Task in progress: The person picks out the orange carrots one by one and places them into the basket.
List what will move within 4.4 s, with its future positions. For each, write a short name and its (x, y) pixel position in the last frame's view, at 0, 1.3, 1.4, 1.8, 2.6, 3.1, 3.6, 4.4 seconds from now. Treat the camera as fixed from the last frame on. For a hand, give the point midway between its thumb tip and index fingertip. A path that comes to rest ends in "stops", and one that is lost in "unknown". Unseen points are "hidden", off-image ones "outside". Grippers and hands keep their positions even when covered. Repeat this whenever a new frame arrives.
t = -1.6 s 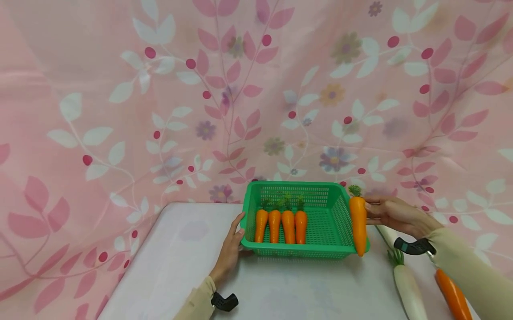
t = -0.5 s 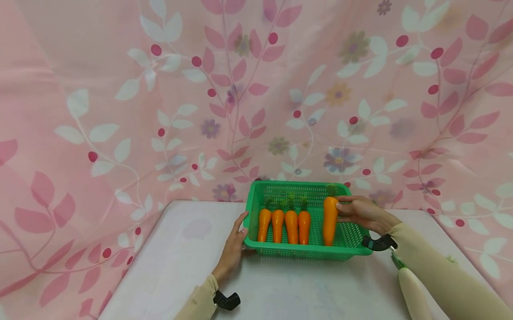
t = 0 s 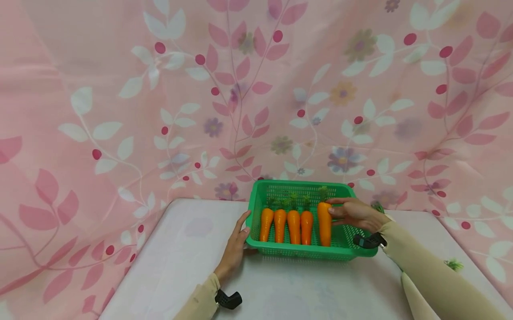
right hand: (326, 206) (321, 212) (320, 213) (318, 217) (318, 220) (319, 220) (325, 213) (388, 208)

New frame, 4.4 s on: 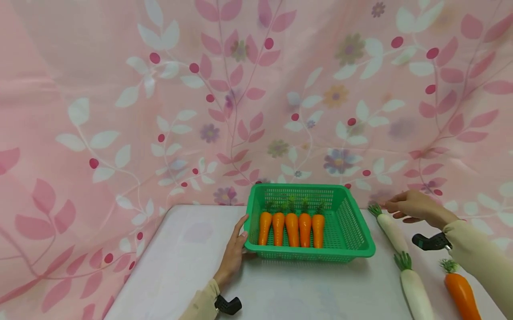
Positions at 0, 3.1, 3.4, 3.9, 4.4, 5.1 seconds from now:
darker orange carrot with green top: (462, 296) (445, 285) (430, 281) (404, 262) (379, 244) (366, 225)
right hand: (384, 207) (437, 268) (424, 259) (400, 241) (377, 225) (367, 208)

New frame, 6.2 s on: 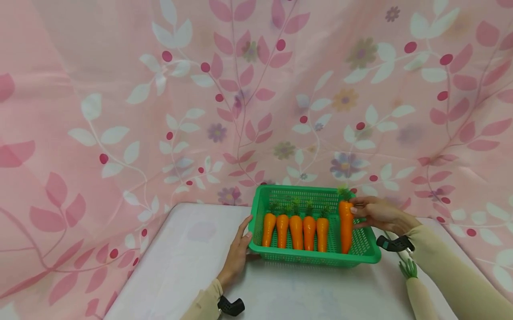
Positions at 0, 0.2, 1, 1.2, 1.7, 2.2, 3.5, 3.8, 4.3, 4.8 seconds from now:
darker orange carrot with green top: (346, 225) (345, 225) (337, 230) (336, 231) (334, 232) (335, 232) (337, 235) (337, 235) (339, 235) hidden
right hand: (348, 206) (346, 207) (337, 215) stops

